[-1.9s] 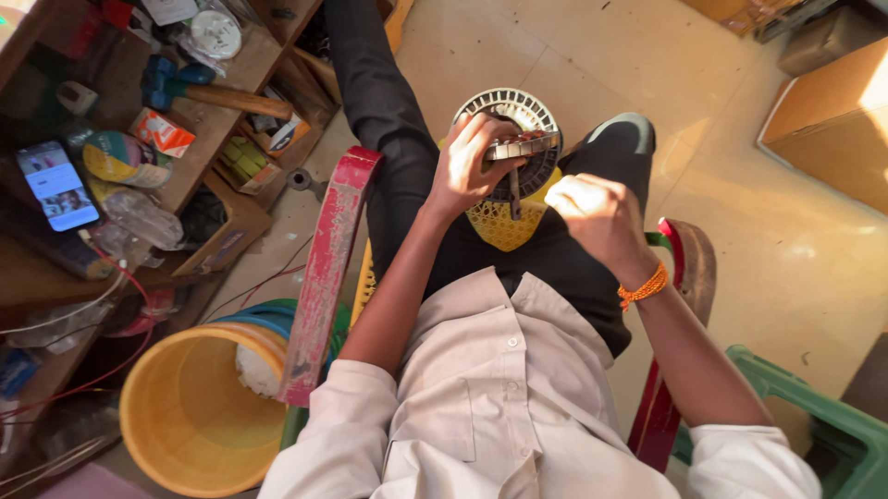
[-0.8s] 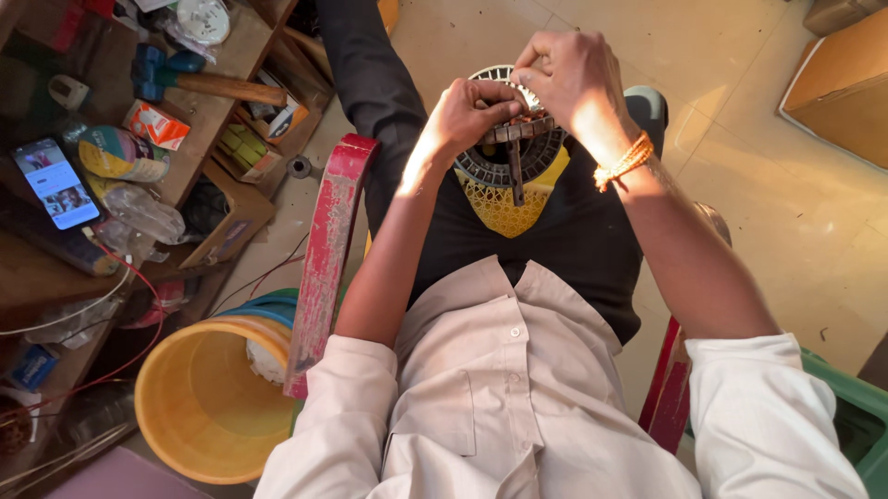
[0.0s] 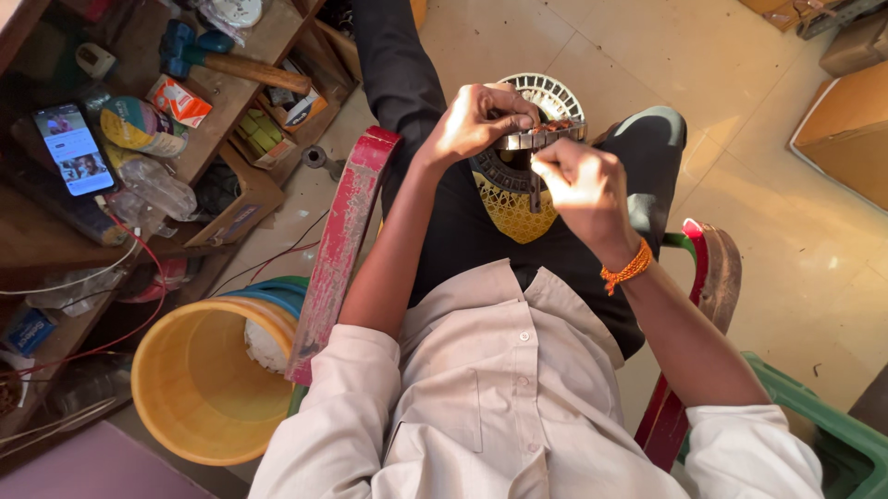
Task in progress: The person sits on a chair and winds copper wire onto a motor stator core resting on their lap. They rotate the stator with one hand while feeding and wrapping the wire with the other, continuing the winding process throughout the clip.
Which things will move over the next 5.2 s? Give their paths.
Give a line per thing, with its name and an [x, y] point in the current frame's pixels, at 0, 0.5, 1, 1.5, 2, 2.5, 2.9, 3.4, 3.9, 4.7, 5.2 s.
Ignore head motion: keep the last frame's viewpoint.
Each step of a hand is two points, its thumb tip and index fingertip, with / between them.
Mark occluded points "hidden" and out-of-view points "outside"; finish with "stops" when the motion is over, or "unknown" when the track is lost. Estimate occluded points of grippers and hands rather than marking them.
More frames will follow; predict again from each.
metal motor stator with shaft: [538, 137] [545, 136] [537, 141] [541, 137] [533, 140] [546, 143] [548, 136] [548, 140] [548, 138] [552, 139] [560, 137]
thin copper wire: [536, 150] [587, 163] [550, 125] [542, 91] [541, 132] [546, 183] [588, 146] [560, 101] [562, 91] [547, 153] [583, 172]
left hand: [530, 123]/[535, 117] [547, 149]/[539, 121] [544, 153]/[534, 126] [544, 121]/[524, 124] [536, 122]/[543, 118] [545, 171]/[551, 120] [549, 148]/[542, 120] [542, 153]/[539, 126] [562, 109]/[560, 99] [546, 125]/[553, 111] [566, 152]/[565, 117]
right hand: [540, 164]/[545, 163] [600, 170]/[607, 171] [560, 118]/[565, 112] [540, 71]/[547, 71] [547, 139]/[554, 136] [551, 199]/[549, 195] [604, 150]/[611, 158] [562, 79]/[569, 80] [561, 68]/[570, 67] [552, 160]/[558, 161] [589, 179]/[594, 180]

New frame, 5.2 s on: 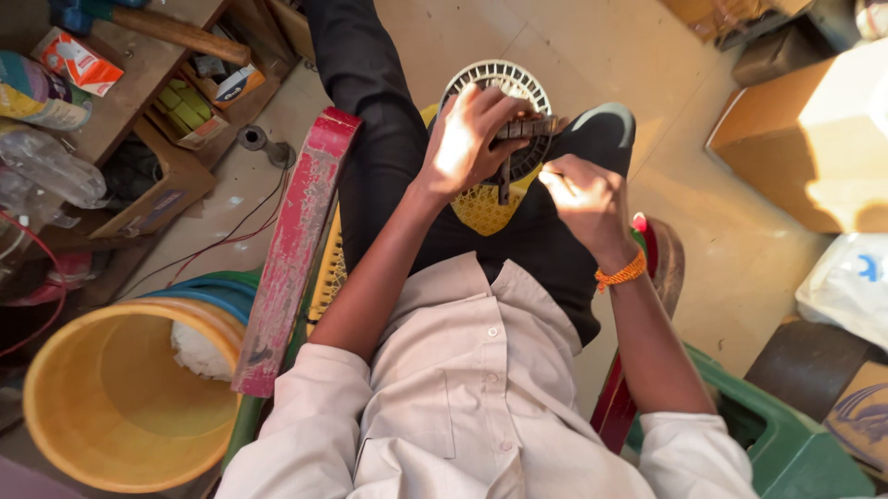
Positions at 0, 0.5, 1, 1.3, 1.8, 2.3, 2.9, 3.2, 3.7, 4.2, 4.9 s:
metal motor stator with shaft: [520, 129] [512, 129] [512, 134] [502, 133] [518, 130] [511, 128] [511, 129] [509, 131] [515, 129] [517, 128] [504, 132]
thin copper wire: [541, 165] [533, 110] [522, 89] [514, 111] [505, 159] [549, 140] [520, 84] [512, 90] [518, 137] [544, 171] [509, 94]
left hand: [526, 144]/[527, 109] [515, 144]/[516, 111] [526, 103]/[511, 82] [520, 115]/[524, 105] [506, 126]/[509, 107] [504, 140]/[501, 112] [518, 137]/[499, 115] [521, 97]/[523, 75] [510, 112]/[513, 110] [524, 144]/[523, 108] [510, 108]/[503, 89]
right hand: [547, 172]/[552, 173] [547, 104]/[553, 102] [526, 74]/[532, 76] [519, 110]/[529, 108] [505, 170]/[512, 174] [566, 146]/[570, 151] [526, 62]/[528, 63] [519, 78]/[524, 73] [522, 142]/[531, 148] [557, 184]/[557, 184] [511, 77]/[519, 77]

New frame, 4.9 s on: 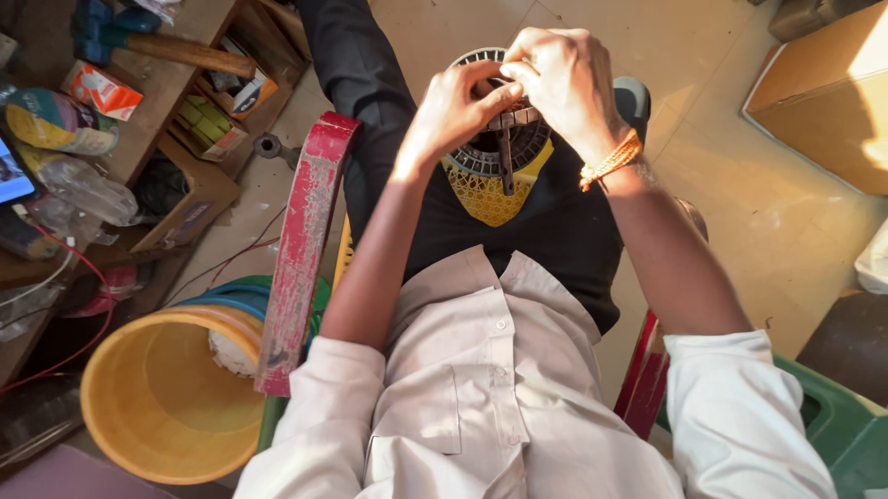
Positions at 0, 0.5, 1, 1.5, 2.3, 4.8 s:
thin copper wire: [509, 78] [517, 114] [524, 131] [527, 161] [524, 74] hidden
left hand: [512, 92]/[504, 73] [505, 100]/[510, 99] [524, 111]/[512, 103] [522, 129]/[507, 95] [517, 135]/[498, 110] [23, 160]/outside
right hand: [508, 60]/[517, 59] [528, 121]/[537, 119] [534, 137]/[539, 141] [532, 175]/[538, 176] [523, 56]/[531, 53] unknown

